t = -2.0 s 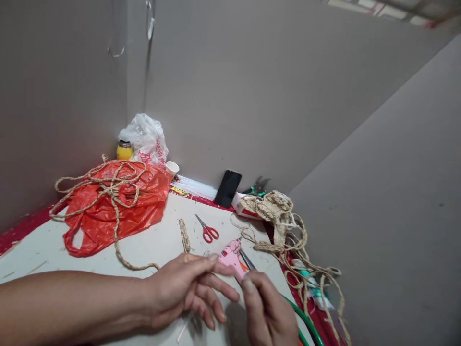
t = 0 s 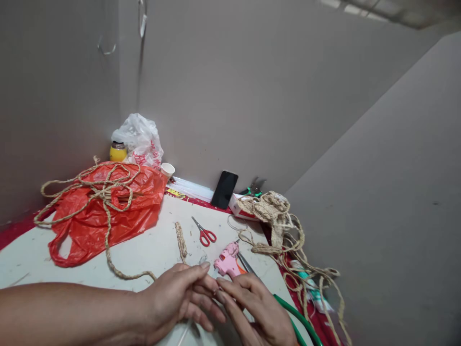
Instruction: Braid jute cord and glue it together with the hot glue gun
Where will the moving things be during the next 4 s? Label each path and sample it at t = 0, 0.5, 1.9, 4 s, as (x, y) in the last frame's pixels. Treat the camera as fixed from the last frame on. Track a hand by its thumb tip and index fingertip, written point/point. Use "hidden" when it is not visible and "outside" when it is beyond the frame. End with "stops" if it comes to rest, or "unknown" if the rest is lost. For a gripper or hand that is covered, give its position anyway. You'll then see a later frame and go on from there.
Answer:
braided jute cord with thick folded end: (181, 240) (181, 240) (181, 240) (184, 261)
white glue stick: (183, 334) hidden hidden (180, 260)
left hand: (211, 264)/(220, 292) (214, 265)/(236, 293) (181, 212)/(188, 204) (201, 230)/(200, 252)
right hand: (228, 295)/(218, 284) (245, 270)/(242, 282) (193, 304)/(209, 327) (216, 277)/(204, 269)

